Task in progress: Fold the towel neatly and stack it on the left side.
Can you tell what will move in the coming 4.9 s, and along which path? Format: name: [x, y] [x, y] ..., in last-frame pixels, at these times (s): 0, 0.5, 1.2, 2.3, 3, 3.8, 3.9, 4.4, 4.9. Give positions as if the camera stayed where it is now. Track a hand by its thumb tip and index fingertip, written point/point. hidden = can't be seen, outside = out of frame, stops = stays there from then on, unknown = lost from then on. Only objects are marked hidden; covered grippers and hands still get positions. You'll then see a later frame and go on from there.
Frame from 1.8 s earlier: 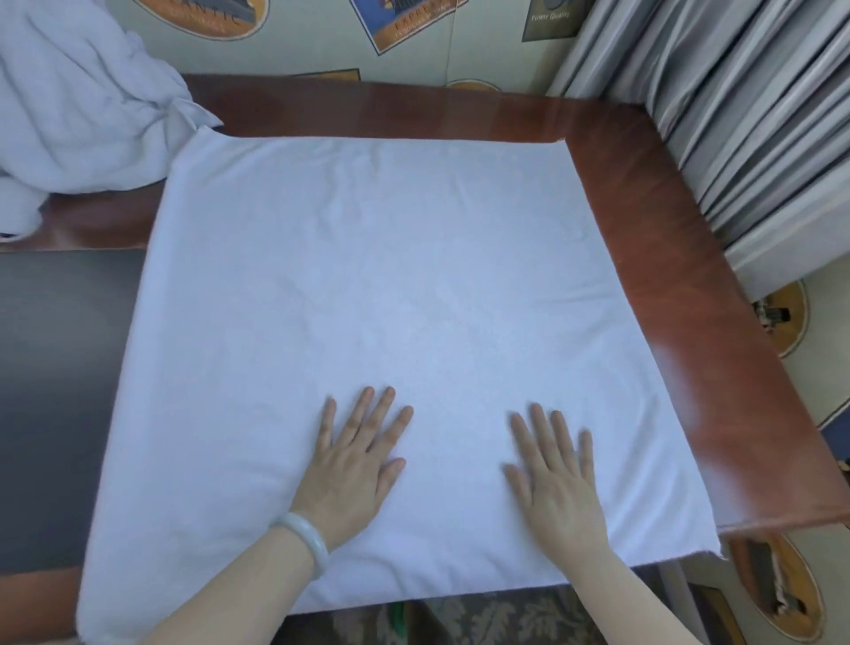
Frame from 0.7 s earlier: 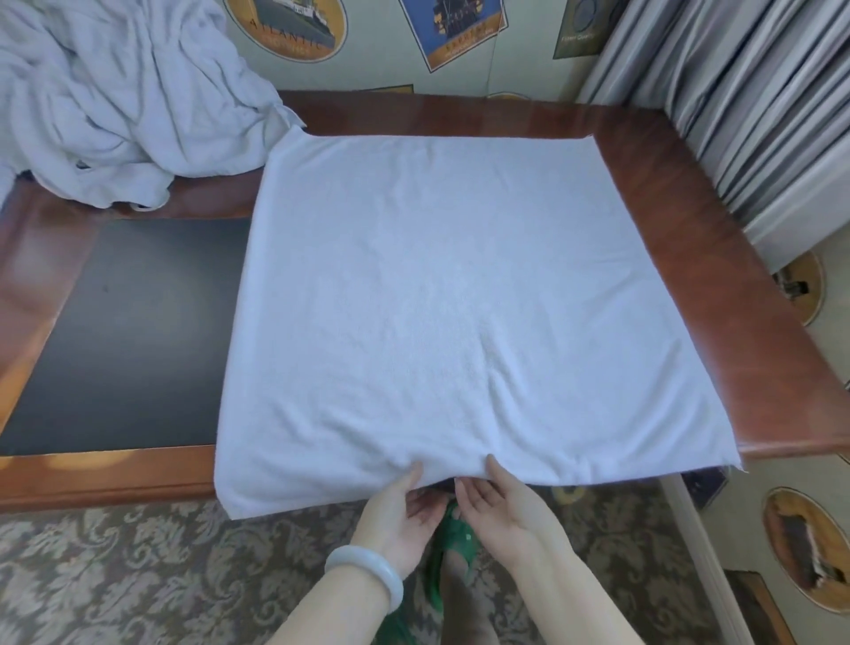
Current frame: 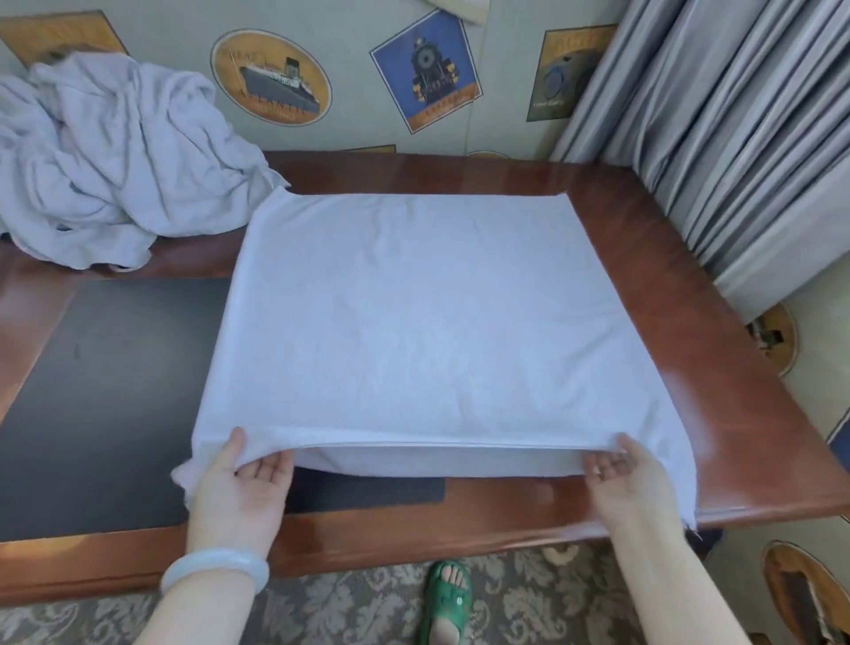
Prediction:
white towel: [432, 326] [430, 301] [448, 360] [425, 323] [414, 324] [427, 332] [427, 336] [422, 331] [417, 339]
left hand: [251, 424]/[256, 416] [354, 306]/[336, 287] [366, 391]/[350, 410] [264, 263]/[256, 269] [256, 249]/[255, 249] [289, 252]/[281, 232] [355, 263]/[349, 247] [382, 272]/[373, 269] [385, 271]/[372, 267]
right hand: [610, 438]/[615, 440] [505, 312]/[519, 287] [523, 375]/[536, 379] [465, 259]/[467, 259] [460, 243]/[463, 243] [471, 248]/[480, 251] [469, 248]/[479, 251] [506, 247]/[525, 236] [576, 257]/[579, 250]

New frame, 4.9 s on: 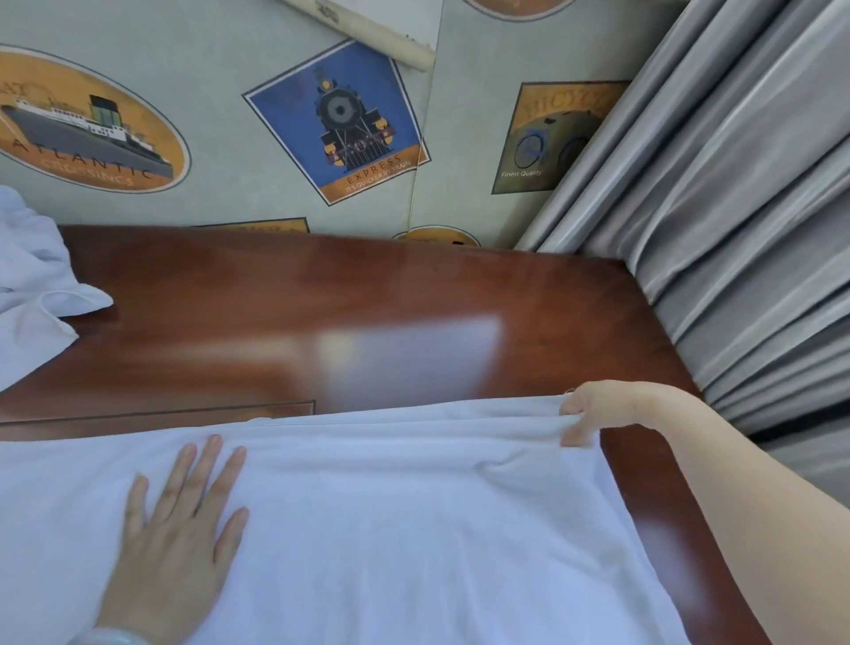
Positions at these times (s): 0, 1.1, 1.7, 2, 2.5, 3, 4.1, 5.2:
white towel: [319, 545] [322, 549] [341, 550] [343, 582] [401, 584] [459, 603] [442, 539] [423, 546]
left hand: [240, 504]/[231, 466] [243, 500]/[235, 464] [450, 532]/[456, 485] [440, 563]/[442, 511] [579, 451]/[597, 421] [541, 463]/[550, 449] [631, 550]/[624, 498] [592, 424]/[603, 388]
right hand: [559, 444]/[565, 430] [560, 395]/[557, 374] [627, 517]/[620, 479] [595, 603]/[582, 544] [622, 641]/[636, 635] outside [632, 596]/[655, 557] [607, 559]/[620, 514]

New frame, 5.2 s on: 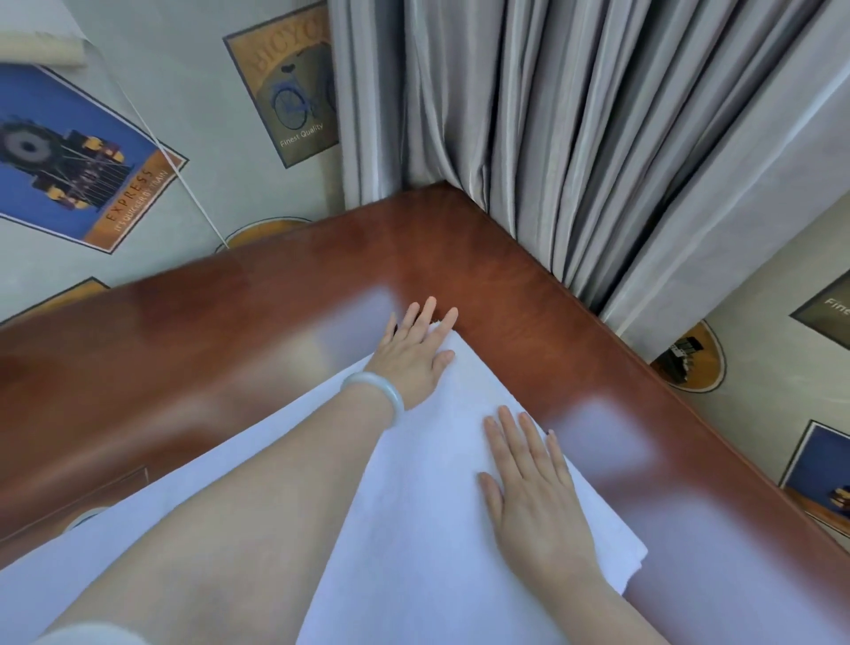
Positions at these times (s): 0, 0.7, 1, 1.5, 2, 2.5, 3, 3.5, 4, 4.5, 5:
white towel: [305, 552] [239, 607] [227, 598] [128, 633] outside outside outside outside outside outside outside
left hand: [446, 350]/[448, 311] [297, 584]/[280, 518] [32, 641]/[40, 584] outside outside outside outside outside outside outside outside
right hand: [489, 471]/[494, 422] [321, 489]/[325, 436] [244, 490]/[245, 438] [177, 529]/[197, 475] [50, 631]/[50, 567] outside outside outside outside outside outside

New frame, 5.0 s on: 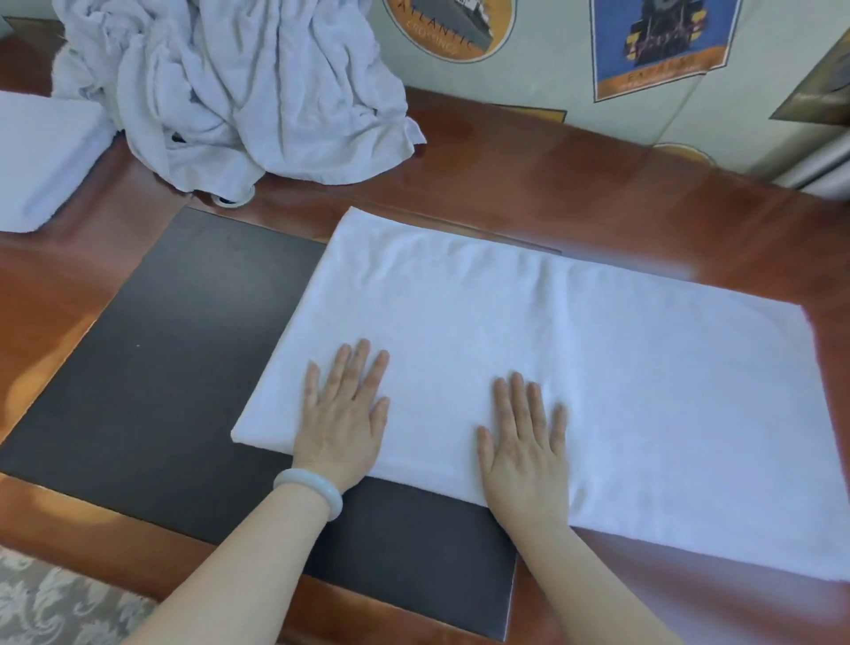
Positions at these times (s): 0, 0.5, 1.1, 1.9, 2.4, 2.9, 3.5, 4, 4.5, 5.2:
white towel: [538, 386] [530, 379] [538, 384] [526, 380] [545, 389] [531, 376] [523, 378] [501, 388] [502, 377] [489, 374]
left hand: [380, 396]/[376, 351] [575, 438]/[582, 392] [559, 434]/[563, 385] [563, 432]/[568, 381] [479, 311]/[473, 274] [538, 319]/[536, 281] [543, 318]/[539, 276] [541, 317]/[538, 277] [537, 321]/[536, 280] [451, 381]/[458, 342]
right hand: [487, 427]/[507, 386] [609, 423]/[615, 388] [681, 445]/[706, 409] [813, 499]/outside [666, 433]/[677, 394] [554, 313]/[561, 277] [756, 319]/[788, 300] [833, 412]/outside [813, 468]/[848, 492] [755, 422]/[779, 427]

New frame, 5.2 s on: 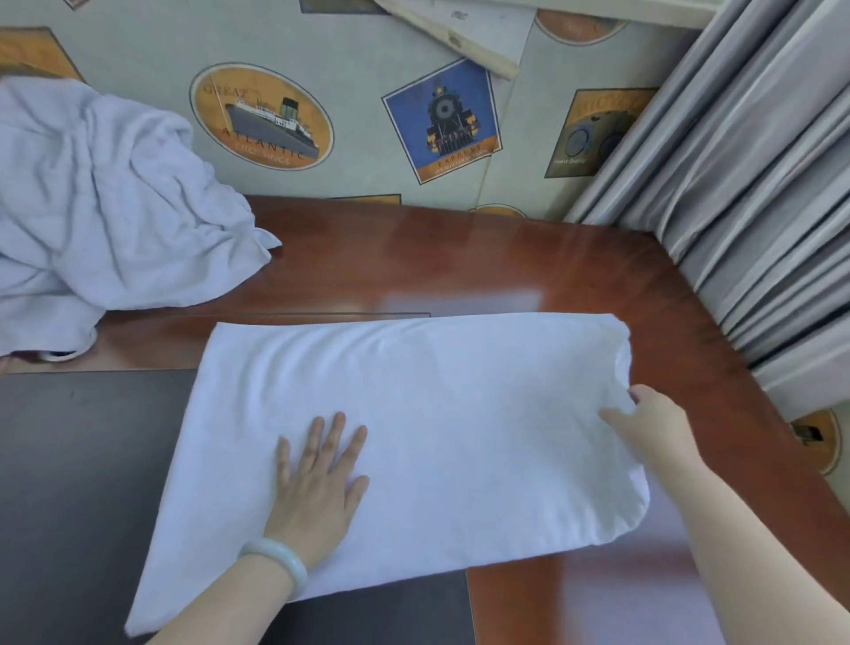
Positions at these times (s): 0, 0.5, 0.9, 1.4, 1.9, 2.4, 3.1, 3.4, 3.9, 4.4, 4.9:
white towel: [398, 446] [361, 444] [380, 436] [363, 442] [362, 448] [362, 447] [369, 445] [375, 444] [368, 448] [376, 436] [373, 451]
left hand: [360, 472]/[359, 427] [381, 407]/[367, 395] [445, 337]/[440, 323] [460, 409]/[441, 364] [479, 482]/[445, 438] [469, 397]/[446, 356] [452, 392]/[428, 356] [452, 392]/[427, 355] [451, 395]/[425, 357] [453, 394]/[428, 358] [426, 359]/[411, 326]
right hand: [605, 414]/[620, 412] [438, 572]/[433, 501] [465, 533]/[440, 489] [586, 562]/[556, 472] [583, 559]/[572, 507] [507, 410]/[515, 366] [482, 311]/[482, 322] [481, 308]/[500, 320] [480, 291]/[495, 295] [477, 347]/[483, 318] [478, 347]/[481, 319]

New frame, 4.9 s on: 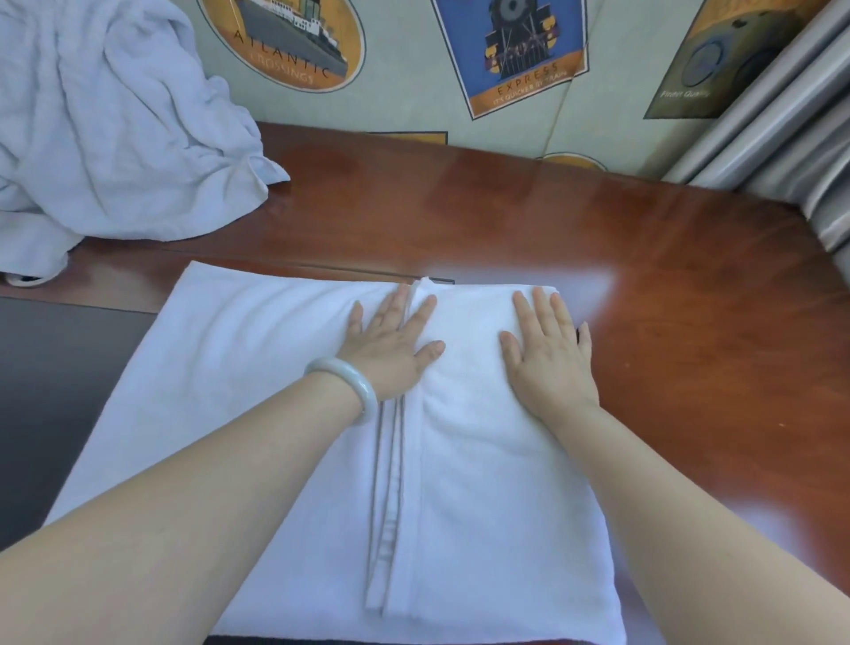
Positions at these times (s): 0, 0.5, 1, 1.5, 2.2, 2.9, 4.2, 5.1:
white towel: [352, 446] [339, 443] [337, 458] [338, 458] [329, 463] [340, 463] [351, 445] [351, 454]
left hand: [435, 339]/[425, 294] [427, 336]/[408, 289] [418, 539]/[402, 465] [490, 545]/[488, 465] [473, 538]/[468, 461] [505, 570]/[496, 489] [472, 371]/[475, 325] [136, 424]/[109, 418]
right hand: [508, 332]/[520, 296] [503, 407]/[522, 359] [448, 500]/[478, 437] [507, 547]/[539, 488] outside/[603, 579] outside/[612, 630] [478, 377]/[502, 334] [380, 476]/[408, 418]

